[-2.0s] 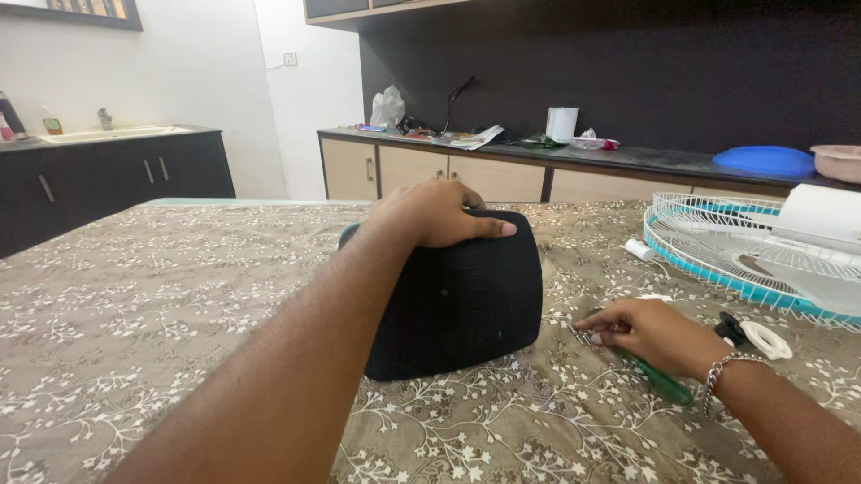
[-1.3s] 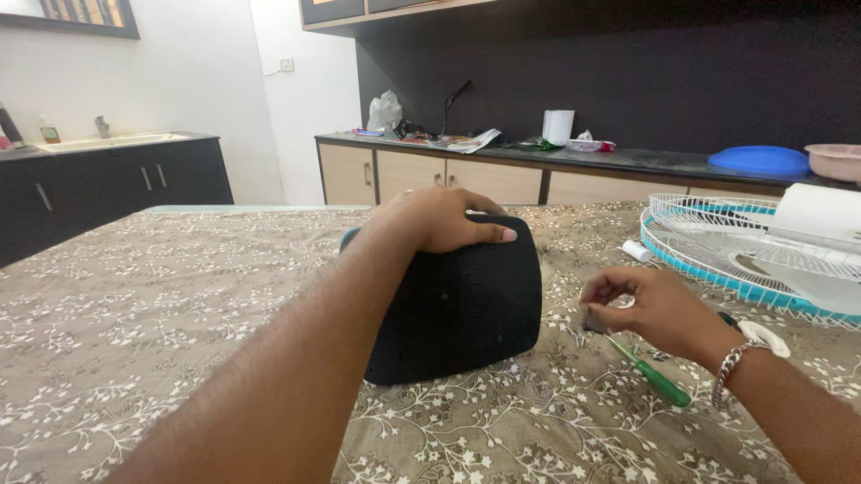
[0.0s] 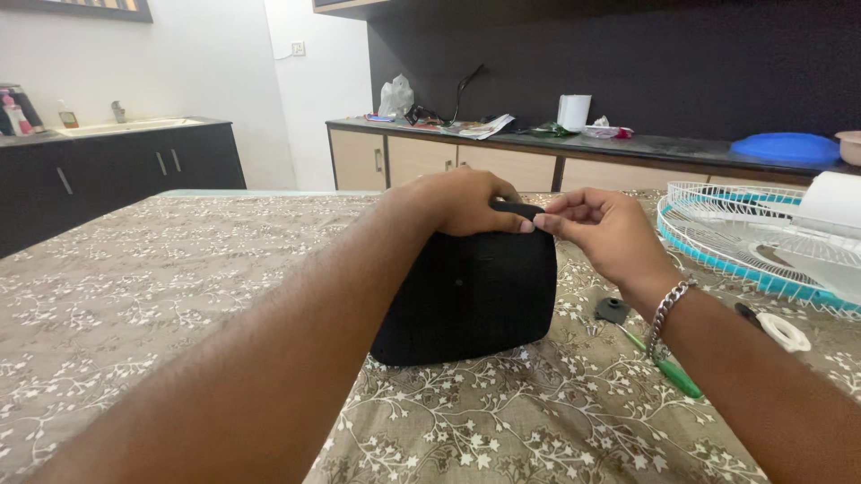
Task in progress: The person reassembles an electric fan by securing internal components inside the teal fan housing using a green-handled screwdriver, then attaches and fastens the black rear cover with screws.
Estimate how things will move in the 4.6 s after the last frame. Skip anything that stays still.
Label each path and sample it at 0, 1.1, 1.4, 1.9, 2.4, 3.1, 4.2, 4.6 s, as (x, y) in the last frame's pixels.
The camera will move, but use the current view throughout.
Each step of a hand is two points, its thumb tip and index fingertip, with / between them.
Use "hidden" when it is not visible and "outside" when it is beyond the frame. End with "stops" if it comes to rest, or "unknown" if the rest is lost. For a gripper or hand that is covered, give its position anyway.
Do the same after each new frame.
green-handled screwdriver: (663, 364) (619, 232) (604, 188) (570, 198) (553, 241) (559, 231) (548, 213) (544, 217)
left hand: (523, 235)/(508, 205) (534, 233)/(533, 199) (527, 224)/(533, 210) (525, 225)/(529, 207) (531, 221)/(529, 198) (526, 221)/(526, 207) stops
right hand: (538, 220)/(542, 219) (637, 301)/(644, 312) (622, 173)/(616, 178) (560, 202)/(576, 181) (536, 246)/(547, 225) (543, 240)/(566, 218) (559, 229)/(558, 204) (557, 233)/(558, 210)

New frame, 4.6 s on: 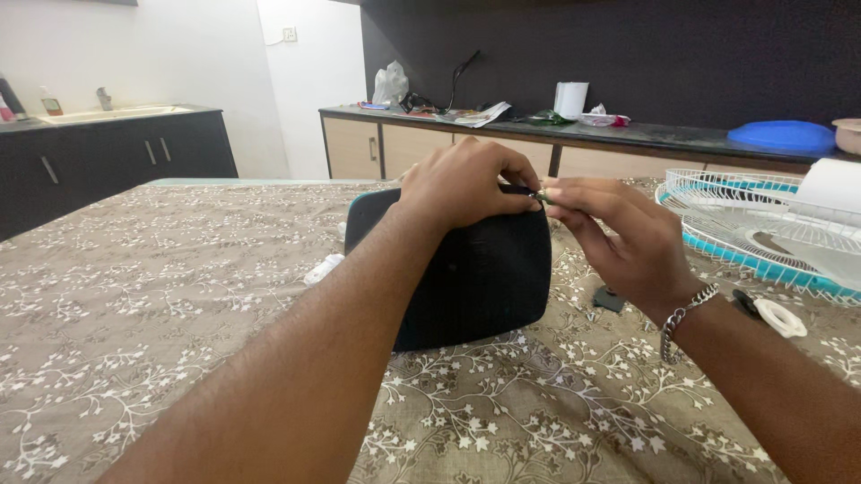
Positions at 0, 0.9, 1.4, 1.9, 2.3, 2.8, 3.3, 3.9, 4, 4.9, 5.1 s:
green-handled screwdriver: (543, 198) (553, 204) (553, 201) (557, 209) (570, 220) (584, 198) (567, 210) (564, 210) (571, 213) (575, 190) (566, 197)
right hand: (556, 216)/(558, 193) (557, 225)/(569, 212) (568, 227)/(568, 201) (567, 238)/(554, 201) (540, 232)/(552, 213) (569, 209)/(576, 192) (587, 207)/(607, 244) (571, 206)/(568, 241) (566, 202)/(575, 237) (569, 214)/(575, 186) (582, 215)/(561, 186)

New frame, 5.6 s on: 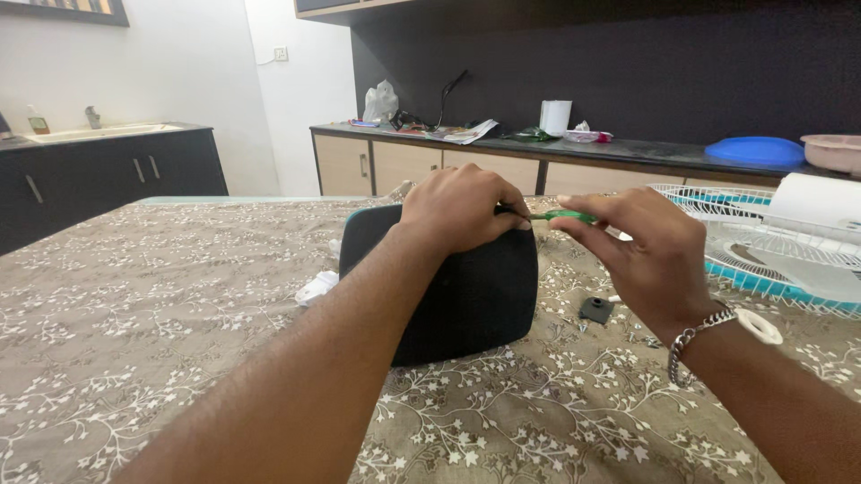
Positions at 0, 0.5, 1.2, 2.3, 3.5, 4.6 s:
teal fan housing with black cover: (445, 284) (446, 285) (444, 285) (437, 282) (451, 233) (463, 241)
green-handled screwdriver: (560, 215) (553, 221) (593, 200) (606, 316) (493, 307) (476, 327)
small silver screw: hidden hidden hidden (516, 215) (469, 139) (498, 151)
small silver screw: hidden hidden hidden hidden (448, 311) (438, 333)
left hand: (521, 227)/(522, 217) (521, 228)/(525, 212) (523, 231)/(526, 220) (384, 280)/(367, 268) (394, 273)/(384, 246) (398, 269)/(400, 243)
right hand: (561, 232)/(570, 207) (564, 235)/(564, 220) (609, 187)/(608, 194) (587, 332)/(594, 331) (464, 311)/(452, 310) (448, 332)/(439, 334)

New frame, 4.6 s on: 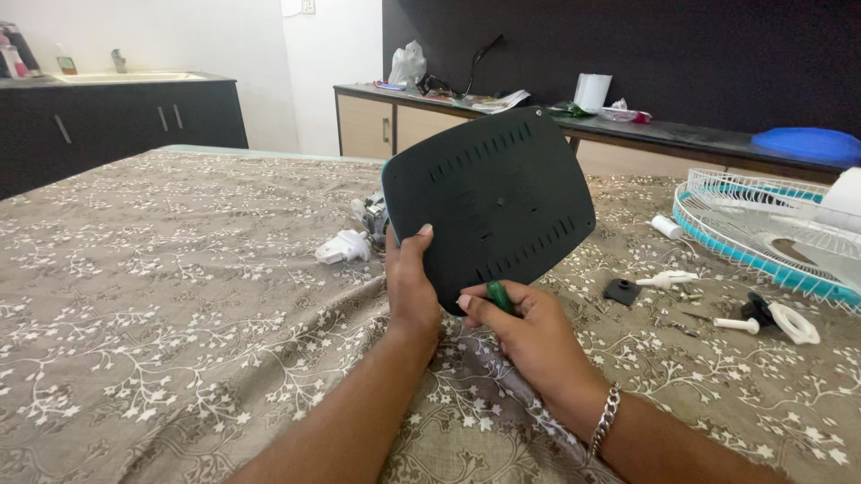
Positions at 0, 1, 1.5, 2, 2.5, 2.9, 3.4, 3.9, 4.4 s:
teal fan housing with black cover: (492, 207) (476, 193) (475, 191) (478, 190) (478, 191) (479, 193) (475, 185) (487, 185) (491, 184)
green-handled screwdriver: (499, 297) (488, 306) (487, 300) (487, 305) (490, 317) (491, 317) (493, 304) (503, 295) (504, 289)
small silver screw: (538, 112) (507, 94) (506, 93) (509, 92) (510, 93) (510, 96) (503, 91) (516, 94) (526, 93)
left hand: (423, 231)/(425, 205) (409, 226)/(404, 200) (409, 226)/(404, 200) (411, 226)/(404, 201) (411, 226)/(406, 200) (412, 228)/(408, 201) (410, 223)/(411, 205) (426, 220)/(430, 202) (427, 216)/(431, 202)
right hand: (470, 299)/(460, 301) (459, 310)/(463, 289) (452, 305)/(466, 295) (455, 307)/(467, 283) (456, 308)/(459, 278) (455, 308)/(456, 282) (464, 300)/(459, 276) (470, 293)/(477, 281) (462, 290)/(490, 292)

